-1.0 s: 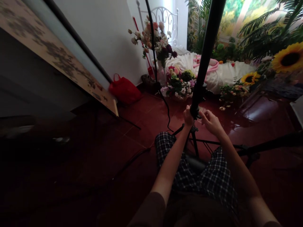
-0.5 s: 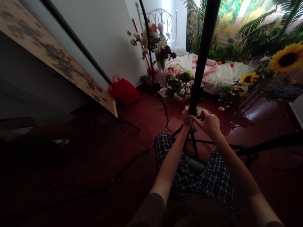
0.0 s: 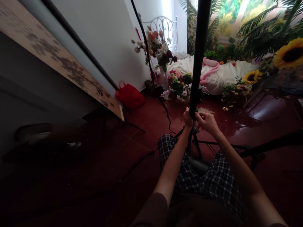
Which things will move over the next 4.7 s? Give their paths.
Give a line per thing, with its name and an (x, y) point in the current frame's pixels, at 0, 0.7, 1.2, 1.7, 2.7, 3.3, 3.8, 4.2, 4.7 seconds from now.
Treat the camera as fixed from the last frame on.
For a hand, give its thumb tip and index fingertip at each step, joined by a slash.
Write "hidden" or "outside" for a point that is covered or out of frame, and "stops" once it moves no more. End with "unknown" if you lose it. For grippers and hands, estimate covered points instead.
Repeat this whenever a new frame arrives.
black tripod light stand: (284, 141) (284, 141) (284, 141) outside outside outside outside outside outside
right hand: (194, 113)/(199, 122) (200, 119)/(198, 126) (266, 134)/(256, 140) outside outside outside outside outside outside

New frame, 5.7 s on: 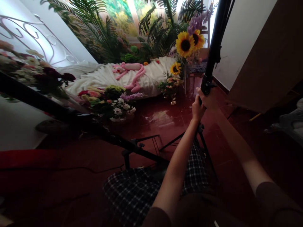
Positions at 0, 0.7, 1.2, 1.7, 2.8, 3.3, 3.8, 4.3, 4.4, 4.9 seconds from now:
black tripod light stand: (85, 121) (85, 121) (85, 121) (85, 121) (85, 121) (85, 121) (90, 115) (97, 119) (96, 121) (94, 120)
black tripod light stand: (206, 84) (207, 85) (208, 85) (208, 83) (207, 87) (186, 120) stops
left hand: (204, 100)/(203, 95) (206, 97)/(204, 98) (206, 97)/(204, 98) (206, 97)/(205, 98) (190, 113)/(189, 114) (58, 136)/(50, 125) (95, 123)/(109, 125) (96, 136)/(112, 135) (97, 135)/(111, 135) (93, 136)/(110, 135)
right hand: (196, 88)/(199, 81) (211, 100)/(208, 101) (208, 97)/(208, 93) (208, 97)/(208, 96) (213, 93)/(212, 102) (214, 97)/(212, 101) (196, 114)/(199, 114) (120, 137)/(127, 135) (109, 139)/(118, 141) (107, 136)/(117, 150)

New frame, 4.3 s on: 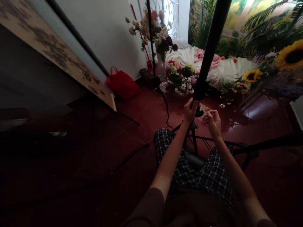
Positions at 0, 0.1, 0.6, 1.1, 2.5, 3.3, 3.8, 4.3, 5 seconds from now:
black tripod light stand: (199, 90) (200, 90) (200, 89) (200, 90) (200, 89) (205, 76) stops
right hand: (208, 112)/(209, 114) (204, 109)/(202, 113) (202, 105)/(199, 119) (202, 110)/(206, 121) (201, 111)/(206, 102) (189, 73)/(196, 81) (196, 66)/(200, 68) (198, 115)/(201, 119) (204, 108)/(202, 120)

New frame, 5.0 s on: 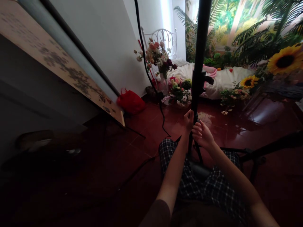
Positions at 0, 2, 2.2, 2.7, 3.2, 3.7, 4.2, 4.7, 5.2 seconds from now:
black tripod light stand: (279, 144) (279, 144) (279, 144) (279, 144) outside outside outside outside outside
left hand: (192, 110)/(196, 115) (191, 121)/(192, 120) (208, 150)/(207, 146) (302, 130)/(300, 125) outside/(301, 132) outside/(301, 134) outside/(300, 135) stops
right hand: (200, 116)/(200, 127) (199, 122)/(195, 137) (222, 136)/(217, 149) outside outside outside outside outside outside

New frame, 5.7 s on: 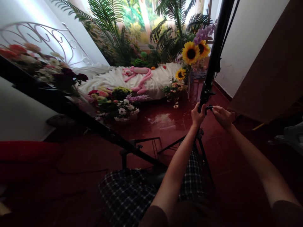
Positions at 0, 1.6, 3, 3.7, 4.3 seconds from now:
black tripod light stand: (206, 93) (207, 88) stops
right hand: (213, 111)/(210, 112) (197, 72)/(197, 81) (211, 104)/(209, 108) (206, 100)/(209, 103) (217, 102)/(207, 106)

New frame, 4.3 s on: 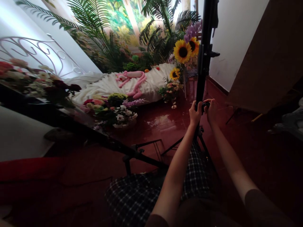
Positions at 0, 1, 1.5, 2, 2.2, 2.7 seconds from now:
black tripod light stand: (67, 122) (67, 122) (67, 122) (70, 123) (74, 122) (68, 122)
black tripod light stand: (201, 83) (190, 119) stops
left hand: (201, 101)/(201, 105) (174, 129)/(177, 132) (88, 156)/(94, 154) (96, 145)/(104, 138) (100, 140)/(110, 136) (97, 140)/(110, 137)
right hand: (212, 98)/(204, 103) (211, 94)/(208, 104) (211, 101)/(212, 104) (150, 125)/(154, 125) (129, 131)/(130, 125) (102, 146)/(104, 138)

